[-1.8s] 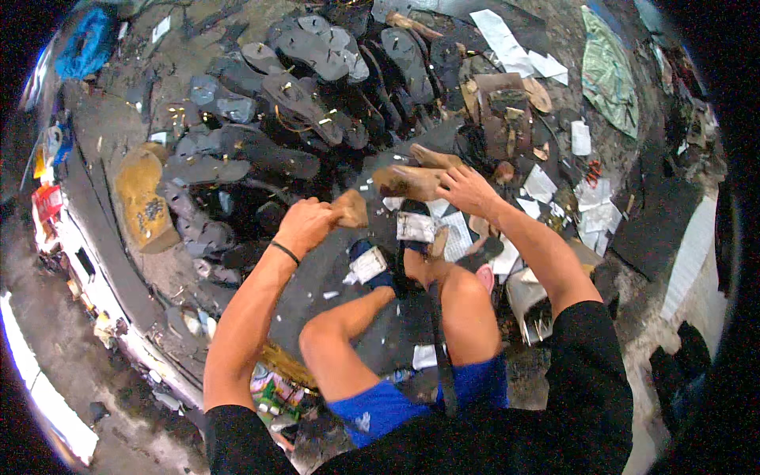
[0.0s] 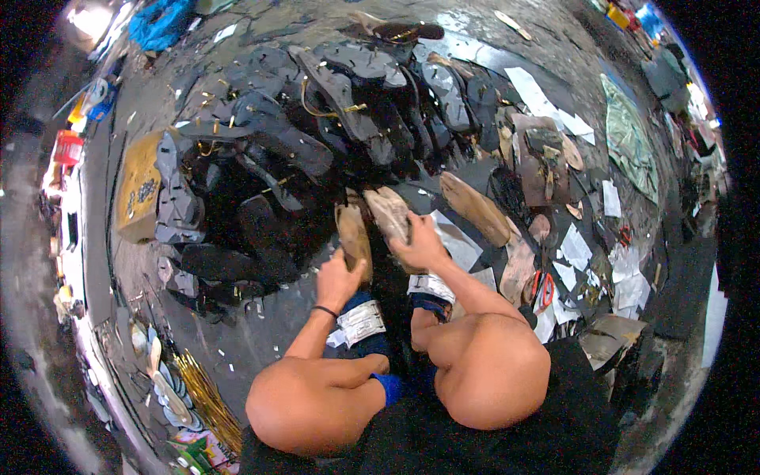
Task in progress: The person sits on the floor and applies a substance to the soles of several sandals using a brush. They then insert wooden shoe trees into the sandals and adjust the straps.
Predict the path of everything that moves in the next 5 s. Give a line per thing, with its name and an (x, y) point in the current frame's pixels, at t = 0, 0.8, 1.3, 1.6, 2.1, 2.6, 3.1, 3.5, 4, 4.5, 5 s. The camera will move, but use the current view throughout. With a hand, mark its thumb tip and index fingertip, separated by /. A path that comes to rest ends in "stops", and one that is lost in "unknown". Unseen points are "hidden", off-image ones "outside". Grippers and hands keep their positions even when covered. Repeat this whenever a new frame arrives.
wooden shoe last: (353, 237) (340, 245) (340, 250) (343, 245) (343, 245) (339, 247) (337, 243) (345, 235) (344, 237) (355, 237) (355, 237)
wooden shoe last: (389, 216) (376, 228) stops
wooden shoe last: hidden hidden (479, 247) (425, 178) (413, 187) (413, 187) (413, 187) (413, 187) (428, 195) (437, 212) (437, 212)
wooden shoe last: (475, 208) (475, 208) (475, 208) (475, 208) (463, 196) (466, 195) (446, 173) (444, 168) (449, 174) (460, 192) (460, 192)
left hand: (358, 262)/(339, 254) (356, 263)/(335, 252) (358, 269)/(325, 239) (366, 272)/(339, 242) (373, 273)/(326, 251) (371, 268)/(325, 247) (372, 262)/(331, 243) (381, 263)/(340, 244) (378, 265)/(343, 245) (333, 353)/(318, 344) (340, 357)/(318, 349)
right hand: (395, 243)/(412, 214) (471, 293)/(486, 279) (478, 263)/(487, 237) (422, 202)/(438, 171) (470, 222)/(486, 186) (469, 208)/(478, 187) (444, 207)/(463, 183) (408, 208)/(444, 172) (449, 219)/(461, 198) (551, 247)/(563, 235) (506, 271)/(510, 263)

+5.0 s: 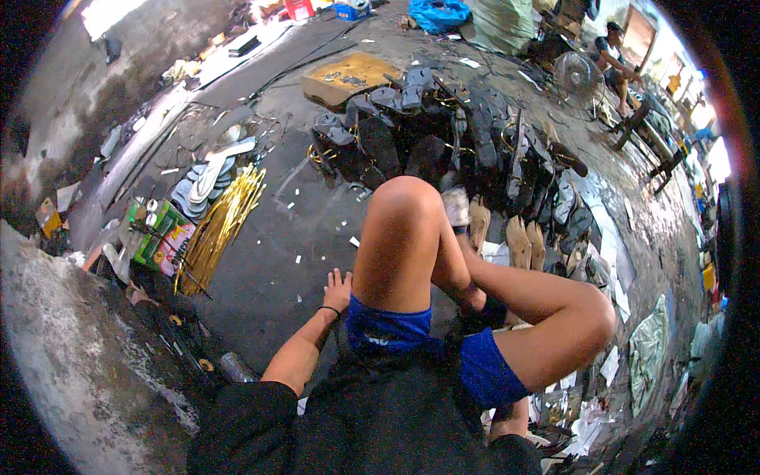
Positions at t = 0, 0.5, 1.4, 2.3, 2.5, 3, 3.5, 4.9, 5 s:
wooden shoe last: (459, 223) (459, 223) (452, 210) (451, 214) (441, 211) (478, 200) (478, 200) (478, 255) (473, 256)
wooden shoe last: (518, 242) (518, 242) (513, 240) (497, 245) stops
wooden shoe last: (536, 246) (536, 246) (531, 245) (519, 247) stops
brown thong sandal with gray sole: hidden hidden (546, 153) (549, 150) (541, 172) (480, 229) (475, 288) (453, 222) (438, 225)
left hand: (353, 292)/(345, 272) (344, 298)/(346, 281) (473, 251)/(460, 223) (474, 250)/(458, 228) (469, 250)/(451, 224) (487, 243)/(483, 221) (455, 308)/(474, 288) (431, 219)/(456, 235) (420, 228)/(453, 243)
right hand: (508, 353)/(512, 354) (539, 343)/(537, 345) (500, 265)/(517, 262) (542, 163)/(544, 160) (554, 206)/(563, 205) (489, 305)/(503, 285) (484, 325)/(488, 289) (475, 312)/(497, 284) (469, 312)/(493, 284)

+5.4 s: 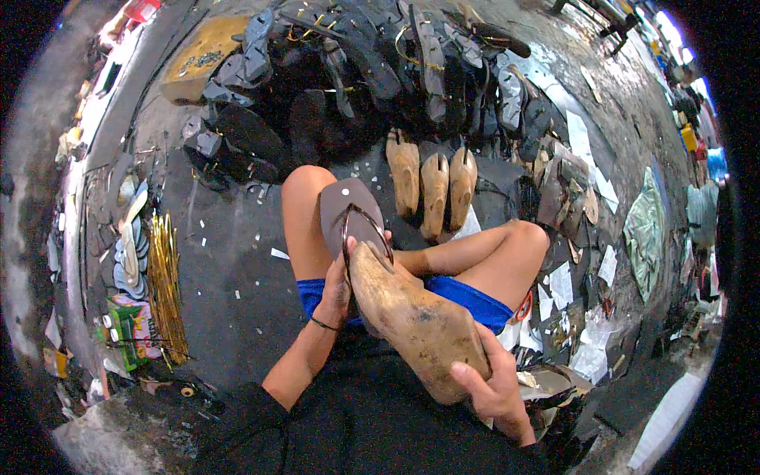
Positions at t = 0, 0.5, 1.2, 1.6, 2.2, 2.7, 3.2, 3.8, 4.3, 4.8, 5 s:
wooden shoe last: (416, 323) (374, 272) (393, 200) (375, 239) (351, 314) (433, 286) (456, 326) (469, 291) (410, 269) (358, 249) (370, 247)
brown thong sandal with gray sole: (356, 229) (359, 267) (375, 201) (372, 227) (383, 286) (413, 255) (427, 304) (444, 264) (397, 264) (322, 257) (295, 213)
left hand: (347, 236)/(378, 236) (329, 264)/(370, 253) (393, 248)/(373, 201) (364, 256)/(374, 229) (383, 347)/(392, 312) (414, 314)/(397, 258) (398, 339)/(415, 347) (390, 327)/(404, 288) (373, 325)/(366, 288) (292, 236)/(320, 205) (259, 189)/(297, 171)
right hand: (453, 366)/(461, 321) (385, 325)/(409, 282) (396, 282)/(433, 239) (373, 336)/(414, 269) (406, 350)/(378, 359) (439, 322)/(400, 288) (485, 358)/(438, 323) (475, 336)/(455, 269) (377, 319)/(399, 271) (385, 296)/(399, 250) (405, 277)/(413, 245)

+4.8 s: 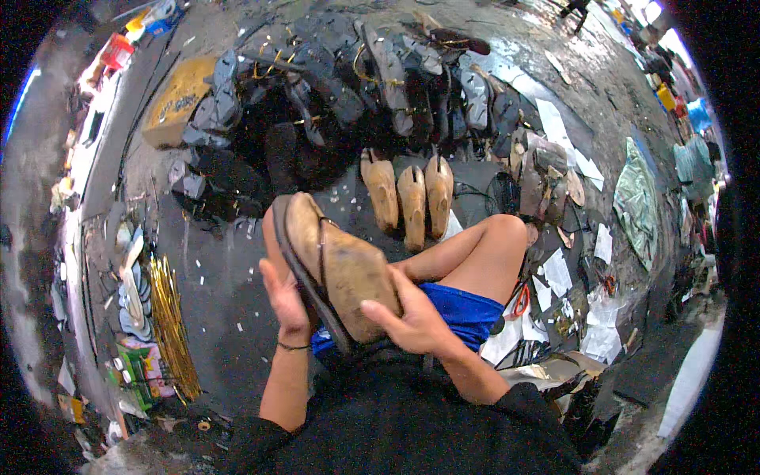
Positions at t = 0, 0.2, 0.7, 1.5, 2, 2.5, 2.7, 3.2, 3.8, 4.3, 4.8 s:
wooden shoe last: (341, 271) (352, 268) (350, 196) stops
wooden shoe last: (379, 189) (379, 189) (379, 189) (379, 189) (379, 189) (379, 189) (379, 189) (379, 189) (379, 189) (386, 179) (399, 258)
brown thong sandal with gray sole: (306, 283) (280, 244) (339, 286) (190, 311) stops
brown thong sandal with gray sole: hidden hidden hidden hidden (476, 164) (471, 200) (522, 193) (418, 330) (371, 362) (336, 310) (323, 265)
brown thong sandal with gray sole: hidden hidden hidden hidden (446, 151) (423, 202) (431, 133) (440, 156) stops
left hand: (275, 267)/(299, 235) (240, 226)/(275, 206) (293, 254)/(347, 239) (238, 326)/(238, 326) (250, 280)/(238, 270) (442, 198)/(422, 175) (455, 158)/(419, 128) (403, 334)/(408, 290) (365, 380)/(367, 358) (331, 296)/(319, 273) (311, 261)/(329, 248)
right hand: (366, 311)/(377, 266) (384, 292)/(391, 260) (356, 213)/(346, 188) (450, 148)/(457, 147) (477, 178)/(486, 170) (464, 262)/(485, 248) (497, 258)/(520, 247) (445, 347)/(474, 296) (413, 372)/(389, 354) (375, 207)/(395, 184) (443, 284)/(417, 275)

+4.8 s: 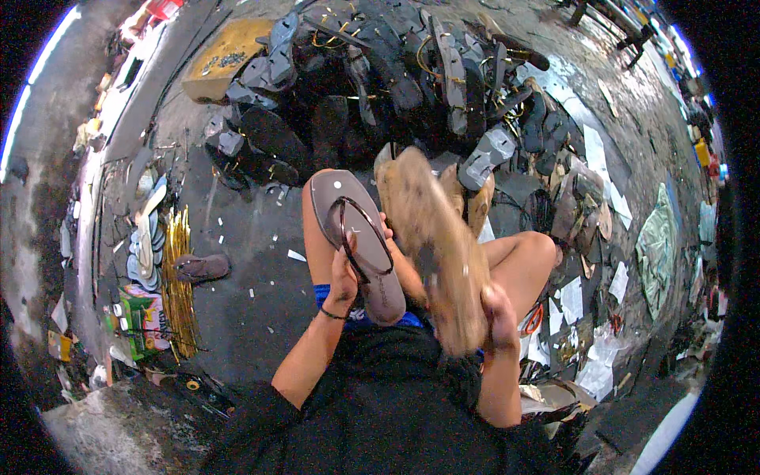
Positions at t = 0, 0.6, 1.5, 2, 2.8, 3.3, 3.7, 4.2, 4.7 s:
wooden shoe last: (439, 252) (373, 262) (395, 268) (370, 301) (390, 308) (485, 340) (500, 341) (448, 293) (395, 245)
brown thong sandal with gray sole: (357, 245) (356, 264) (379, 235) (371, 271) (358, 251) (444, 320) (443, 316) (425, 265) (348, 242)
left hand: (347, 238)/(366, 229) (333, 253)/(384, 241) (362, 300)/(397, 241) (310, 297)/(357, 272) (402, 356)/(392, 281) (429, 348)/(414, 357) (407, 370)/(394, 391) (388, 321)/(381, 280) (311, 221)/(374, 205)
right hand: (481, 287)/(452, 273) (382, 309)/(409, 272) (408, 333)/(443, 250) (414, 334)/(396, 318) (428, 335)/(408, 292) (510, 375)/(474, 325) (512, 384)/(481, 325) (393, 312)/(423, 269) (393, 314)/(423, 257)

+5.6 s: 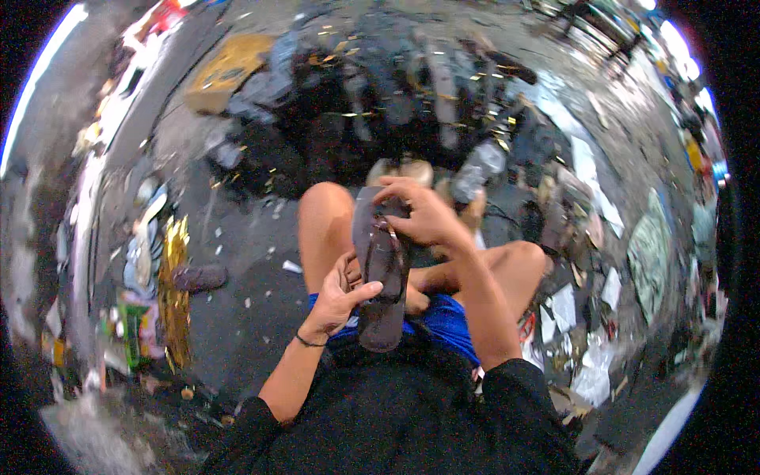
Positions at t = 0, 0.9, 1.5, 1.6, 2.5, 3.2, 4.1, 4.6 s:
wooden shoe last: (416, 173) (416, 173) (416, 173) (416, 173) (430, 277) (365, 279) (401, 281) (383, 282)
brown thong sandal with gray sole: (381, 268) (205, 299) stops
brown thong sandal with gray sole: (477, 171) (384, 258) (383, 364) (381, 357) (350, 256) (349, 245) (391, 234) (354, 235)
left hand: (372, 274)/(368, 248) (379, 259)/(378, 235) (371, 376)/(382, 355) (373, 373)/(379, 352) (342, 242)/(352, 236) (320, 256)/(369, 245) (361, 287)/(388, 253) (317, 284)/(349, 249)
right hand: (383, 223)/(380, 196) (414, 331)/(424, 299) (415, 378)/(400, 354) (411, 378)/(398, 355) (474, 313)/(439, 300) (381, 341)/(403, 298) (405, 301)/(425, 258) (381, 349)/(417, 289)

